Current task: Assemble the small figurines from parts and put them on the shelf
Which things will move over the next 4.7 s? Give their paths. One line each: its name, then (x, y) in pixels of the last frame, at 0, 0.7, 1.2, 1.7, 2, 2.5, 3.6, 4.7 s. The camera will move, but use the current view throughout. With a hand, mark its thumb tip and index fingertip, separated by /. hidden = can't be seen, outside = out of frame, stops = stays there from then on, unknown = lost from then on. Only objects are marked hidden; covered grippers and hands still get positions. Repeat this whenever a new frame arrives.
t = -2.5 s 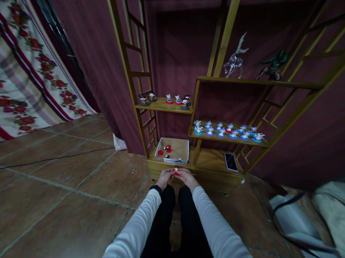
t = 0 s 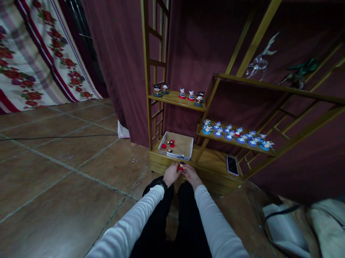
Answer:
left hand: (181, 170)/(181, 166) (182, 170)/(180, 165) (181, 170)/(180, 166) (182, 168)/(181, 164) (180, 168)/(181, 166) (179, 167)/(178, 165) (179, 166)/(175, 165) (176, 163)/(174, 162)

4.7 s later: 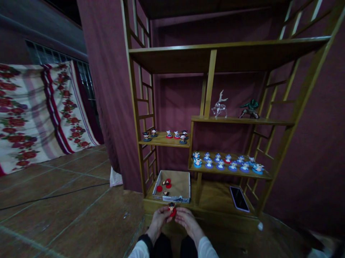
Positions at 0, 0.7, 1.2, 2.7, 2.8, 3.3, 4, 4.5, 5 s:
small black-haired figurine on a red base: (172, 209) (168, 187) (176, 211) (176, 212) (175, 213) (161, 176) (162, 134) stops
left hand: (173, 211)/(171, 210) (169, 191)/(166, 187) (179, 216)/(178, 211) (178, 218)/(179, 214) (177, 219)/(177, 215) (164, 182)/(160, 175) (165, 138)/(161, 136) stops
right hand: (178, 213)/(177, 211) (179, 211)/(180, 208) (179, 213)/(178, 209) (177, 215)/(178, 211) (177, 215)/(178, 212) (180, 213)/(179, 210) (184, 210)/(183, 208) stops

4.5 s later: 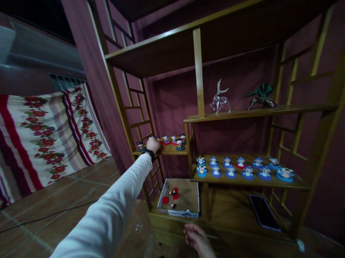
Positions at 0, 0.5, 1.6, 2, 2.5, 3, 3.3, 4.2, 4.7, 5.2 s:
small black-haired figurine body: (171, 193) (171, 193) (171, 193) (171, 193) (171, 193) (171, 193) (174, 193) (182, 193) (184, 189) (184, 188)
round red figurine base: (165, 200) (165, 200) (165, 200) (165, 200) (165, 200) (165, 200) (165, 200) (165, 200) (169, 197) (174, 193)
left hand: (161, 144)/(156, 141) (162, 144)/(156, 141) (159, 154)/(158, 147) (164, 197)/(166, 193) (163, 198)/(164, 196) (162, 184)/(164, 184) (162, 185)/(164, 184) (177, 192)/(176, 187) (170, 201)/(170, 197) (173, 193)/(172, 193)
right hand: (188, 231)/(188, 228) (189, 232)/(189, 229) (191, 232)/(190, 229) (189, 231)/(189, 229) (182, 206)/(182, 204) (174, 191)/(171, 190) (172, 195)/(171, 192) (178, 191)/(180, 187) (180, 187)/(183, 185) (181, 185)/(183, 183)

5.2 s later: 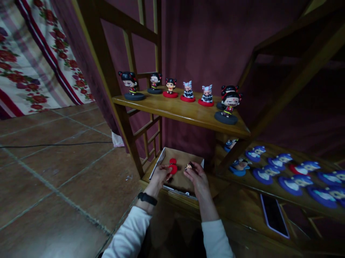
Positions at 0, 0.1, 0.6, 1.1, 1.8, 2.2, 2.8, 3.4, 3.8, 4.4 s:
small black-haired figurine body: (189, 167) (187, 166) (184, 168) (185, 168) (186, 168) (185, 168) (182, 166) (182, 169) (184, 192) (181, 223)
round red figurine base: (173, 169) (175, 171) (178, 173) (179, 173) (181, 173) (181, 173) (179, 172) (181, 176) (183, 203) (179, 253)
left hand: (172, 170)/(171, 168) (176, 170)/(173, 170) (178, 170)/(177, 170) (179, 170)/(178, 170) (180, 169)/(179, 170) (180, 170)/(179, 170) (180, 169)/(178, 168) (182, 173)/(181, 170) (182, 198)/(180, 193) (182, 248)/(179, 236)
right hand: (189, 168)/(192, 164) (187, 168)/(189, 163) (182, 170)/(184, 164) (183, 170)/(185, 164) (185, 170)/(186, 164) (185, 170)/(185, 164) (184, 171)/(186, 161) (182, 173)/(183, 167) (185, 202)/(184, 195) (180, 254)/(182, 240)

